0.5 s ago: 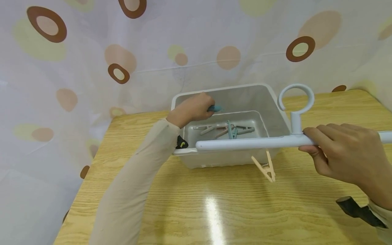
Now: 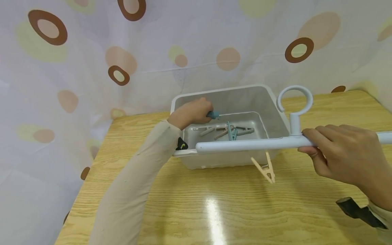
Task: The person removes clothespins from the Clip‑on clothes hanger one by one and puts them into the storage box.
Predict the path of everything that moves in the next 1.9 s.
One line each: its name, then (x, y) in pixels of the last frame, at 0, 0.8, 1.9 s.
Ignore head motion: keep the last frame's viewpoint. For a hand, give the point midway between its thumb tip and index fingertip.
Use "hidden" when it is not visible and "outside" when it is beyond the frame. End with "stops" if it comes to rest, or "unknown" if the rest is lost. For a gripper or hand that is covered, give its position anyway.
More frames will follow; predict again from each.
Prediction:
dark teal clothespin: (213, 115) (207, 116) (197, 134)

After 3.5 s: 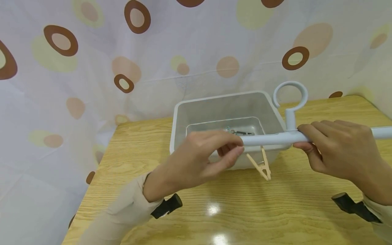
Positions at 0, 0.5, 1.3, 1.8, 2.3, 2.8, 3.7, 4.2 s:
light blue clip-on clothes hanger: (291, 136) (289, 134) (283, 133) (278, 131) (270, 130) (271, 131) (280, 133) hidden
pale orange clothespin: (261, 165) (258, 164) (238, 151) (240, 143) (234, 146) (230, 152) (211, 141) hidden
left hand: (244, 151) (257, 172) (248, 157) (240, 146) (233, 151) (230, 160) (214, 145) unknown
right hand: (301, 136) (299, 134) (295, 135) (290, 135) (283, 133) (283, 134) (291, 136) unknown

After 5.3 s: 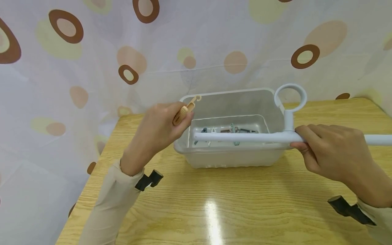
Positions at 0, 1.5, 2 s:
light blue clip-on clothes hanger: (288, 136) (292, 145) hidden
pale orange clothespin: (185, 111) (198, 97) hidden
left hand: (190, 119) (200, 105) unknown

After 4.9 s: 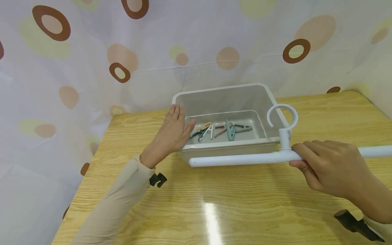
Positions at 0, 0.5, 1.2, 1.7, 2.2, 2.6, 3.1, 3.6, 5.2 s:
light blue clip-on clothes hanger: (286, 155) (282, 162) (267, 179) (262, 182) (259, 189) (255, 194) (249, 204) (246, 205) (241, 200)
right hand: (295, 156) (293, 162) (278, 179) (273, 183) (269, 189) (267, 194) (260, 203) (257, 205) (252, 202)

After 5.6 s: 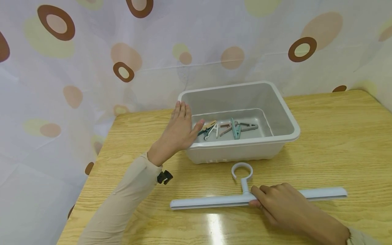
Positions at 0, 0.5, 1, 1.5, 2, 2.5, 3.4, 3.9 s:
right hand: (256, 199) (253, 197) (249, 196) (248, 197) (247, 197) (247, 197) (245, 196) (254, 187)

